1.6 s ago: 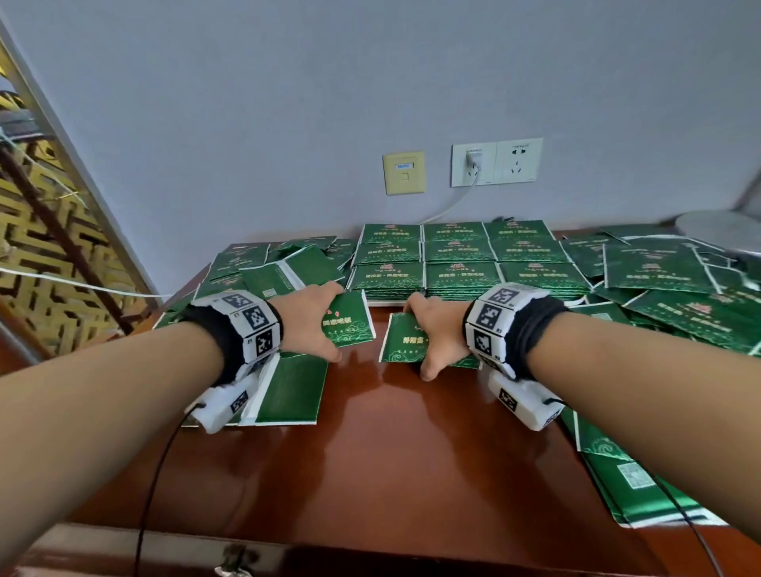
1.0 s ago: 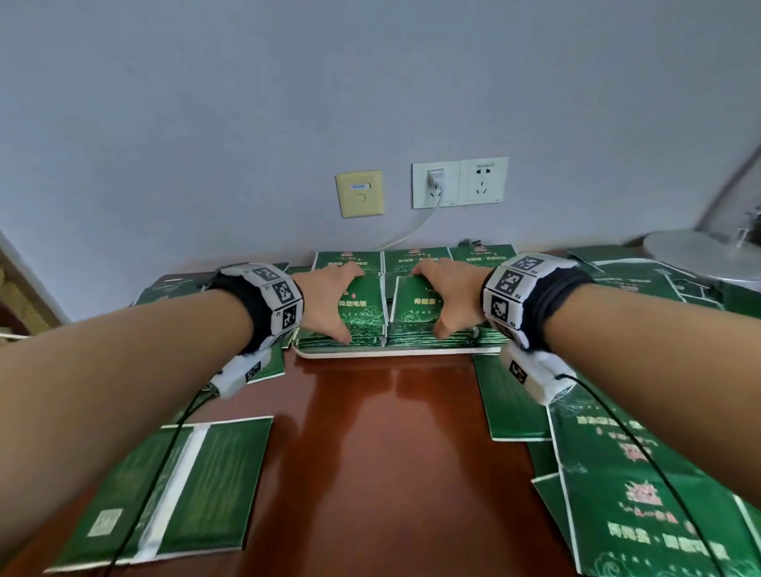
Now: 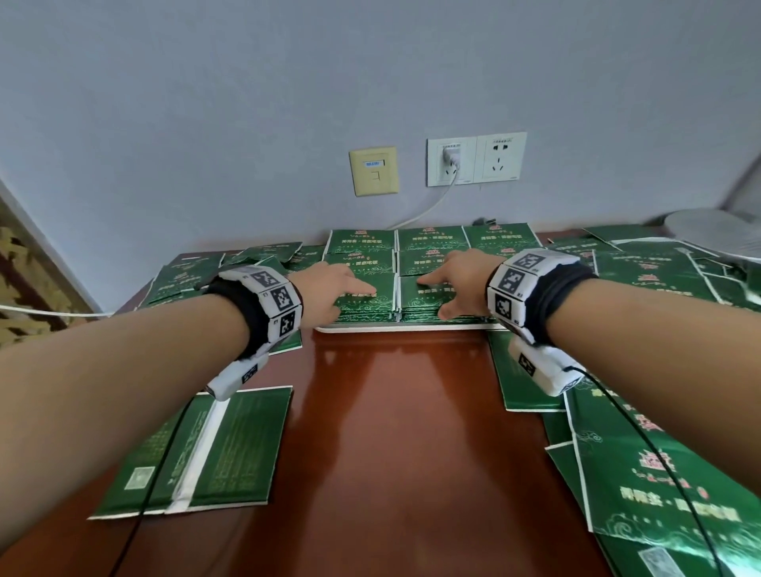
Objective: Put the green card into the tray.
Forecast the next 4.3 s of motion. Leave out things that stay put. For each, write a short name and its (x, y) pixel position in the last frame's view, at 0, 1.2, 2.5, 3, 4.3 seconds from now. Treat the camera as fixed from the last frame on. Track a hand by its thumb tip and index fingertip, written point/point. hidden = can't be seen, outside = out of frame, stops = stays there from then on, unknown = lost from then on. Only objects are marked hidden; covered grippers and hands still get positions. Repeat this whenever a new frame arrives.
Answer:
green card: (202, 450) (205, 446) (402, 405) (395, 398) (389, 389)
green card: hidden (90, 404) (282, 435) (294, 429) (300, 370)
left hand: (333, 306)/(375, 288) (111, 453)/(104, 400) (296, 489)/(310, 358) (322, 464)/(314, 361) (340, 411)/(318, 325)
right hand: (436, 313)/(417, 274) (231, 442)/(259, 381) (375, 445)/(386, 358) (382, 451)/(394, 360) (402, 451)/(393, 358)

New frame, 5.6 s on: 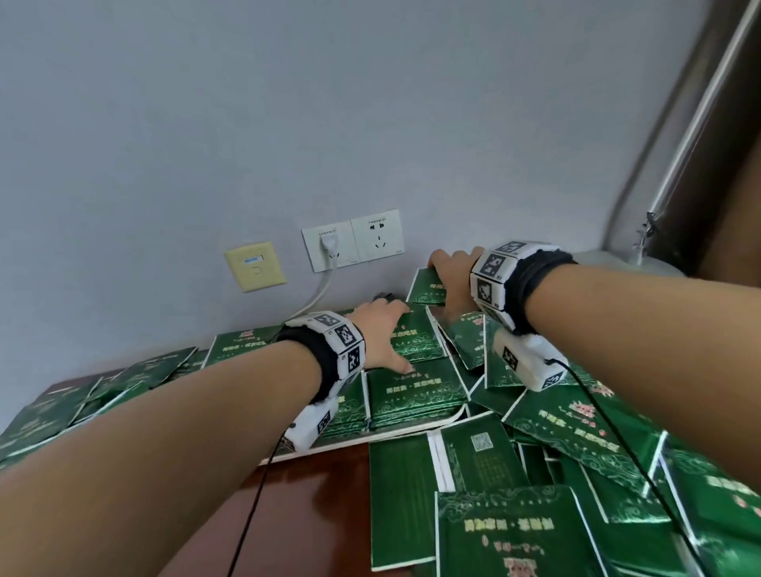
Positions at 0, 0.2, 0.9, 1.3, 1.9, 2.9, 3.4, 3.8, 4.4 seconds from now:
green card: (438, 288) (432, 286) (394, 307) (400, 309) hidden (397, 313) stops
green card: hidden hidden hidden hidden hidden (11, 558) outside outside outside
left hand: (412, 371)/(405, 308) (415, 371)/(413, 312) (396, 363)/(379, 333) (396, 356)/(379, 324) (255, 429)/(249, 389) outside outside outside outside
right hand: (441, 320)/(440, 271) (439, 314)/(434, 274) (382, 321)/(373, 288) (398, 309)/(375, 289) (303, 392)/(274, 352) outside/(90, 543) outside outside outside

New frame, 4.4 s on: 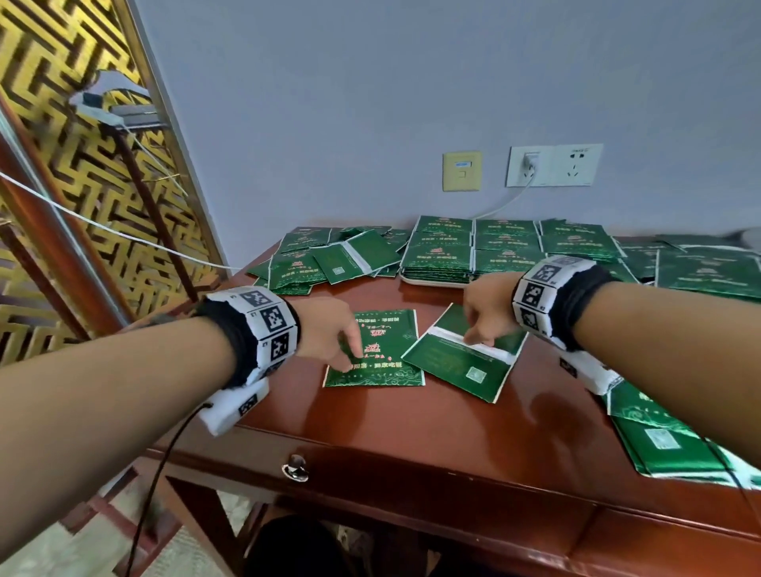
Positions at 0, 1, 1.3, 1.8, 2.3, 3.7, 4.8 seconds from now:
green card: (375, 349) (374, 310) (372, 316) (379, 323) (430, 276) (525, 259) (513, 255)
green card: (467, 349) (491, 316) (485, 314) (484, 316) (507, 289) (590, 266) (590, 263)
left hand: (357, 363)/(366, 350) (382, 309)/(377, 292) (385, 341)/(377, 282) (387, 346)/(386, 299) (432, 306)/(435, 256) (525, 280)/(544, 248) (302, 309)/(304, 277)
right hand: (462, 335)/(489, 344) (490, 315)/(485, 300) (471, 334)/(472, 299) (477, 343)/(482, 294) (509, 330)/(500, 276) (585, 283)/(569, 254) (377, 294)/(370, 266)

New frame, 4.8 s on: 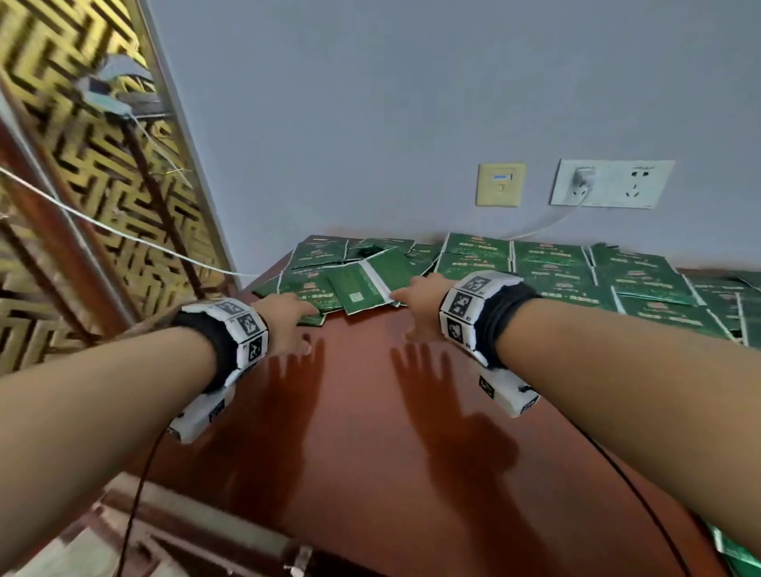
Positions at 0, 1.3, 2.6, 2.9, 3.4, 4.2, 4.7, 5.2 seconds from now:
green card: (309, 289) (299, 326) (351, 381) (337, 365) (370, 355) (418, 347) (494, 276) (490, 290)
green card: (373, 280) (372, 325) (427, 397) (451, 361) (468, 364) (503, 340) (677, 307) (667, 312)
left hand: (314, 347)/(317, 306) (274, 384)/(299, 343) (359, 422)/(372, 331) (346, 379)/(359, 326) (387, 360)/(394, 304) (427, 390)/(432, 328) (491, 318)/(503, 261) (487, 323)/(508, 267)
right hand: (403, 336)/(396, 298) (369, 378)/(350, 354) (435, 394)/(467, 357) (467, 351)/(472, 331) (451, 391)/(478, 347) (510, 382)/(508, 320) (684, 352)/(662, 281) (662, 342)/(644, 283)

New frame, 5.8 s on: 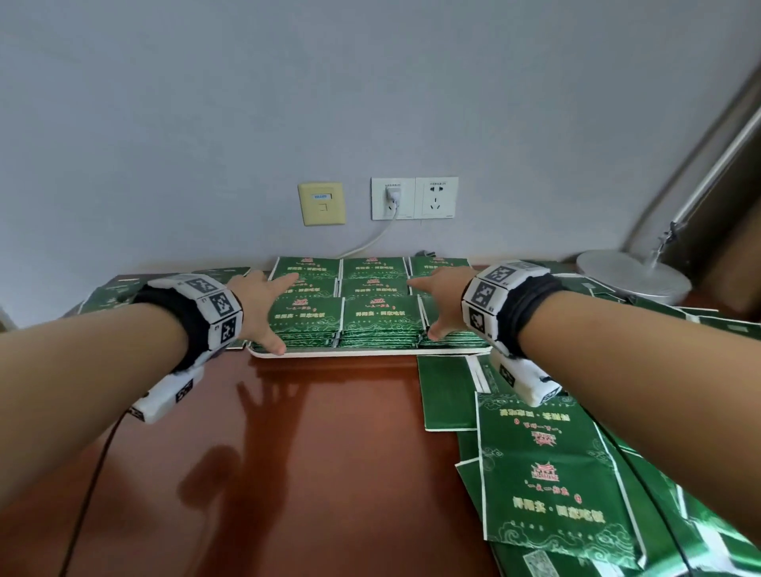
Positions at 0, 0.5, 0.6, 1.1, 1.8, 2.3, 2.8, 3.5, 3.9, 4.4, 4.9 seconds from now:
green card: (107, 351) (107, 351) (107, 351) (97, 352) (79, 434) (144, 536) (174, 489) (202, 476) (219, 417) (236, 423) (243, 356)
green card: (189, 322) (189, 322) (189, 322) (177, 321) (157, 375) (214, 440) (239, 424) (326, 410) (343, 397) (326, 413) (329, 342)
left hand: (286, 352)/(294, 269) (98, 419)/(90, 343) (78, 430)/(77, 360) (114, 408)/(134, 369) (84, 486)/(100, 506) (163, 477)/(190, 490) (159, 469)/(163, 414) (229, 463)/(254, 372) (226, 406)/(198, 388) (261, 451)/(245, 377) (243, 391)/(249, 323)
right hand: (430, 339)/(407, 278) (213, 371)/(210, 319) (189, 389)/(198, 349) (144, 386)/(168, 335) (151, 481)/(157, 403) (238, 498)/(234, 448) (247, 474)/(208, 371) (314, 419)/(309, 374) (336, 403)/(333, 363) (328, 452)/(330, 387) (335, 395)/(327, 320)

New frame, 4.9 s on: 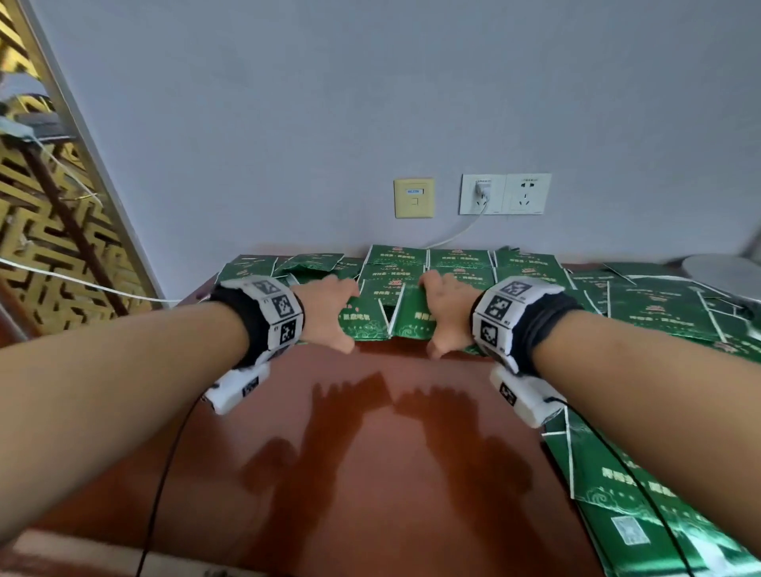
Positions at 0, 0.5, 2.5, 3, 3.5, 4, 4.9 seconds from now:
green card: (354, 318) (403, 251) (395, 258) stops
green card: (426, 314) (473, 249) (459, 261) stops
green card: (213, 308) (213, 308) (213, 308) (220, 318) (270, 367) (385, 394) (367, 387)
green card: (203, 336) (203, 336) (203, 336) (226, 344) (282, 416) (395, 457) (403, 451)
left hand: (353, 346)/(357, 293) (398, 272)/(403, 238) (176, 349)/(199, 311) (196, 379)/(223, 339) (262, 448)/(287, 401) (374, 422)/(393, 411) (384, 400)/(372, 337)
right hand: (430, 359)/(424, 296) (477, 276)/(476, 237) (231, 368)/(242, 338) (235, 377)/(230, 345) (305, 415)/(293, 403) (410, 437)/(413, 435) (408, 420)/(410, 412)

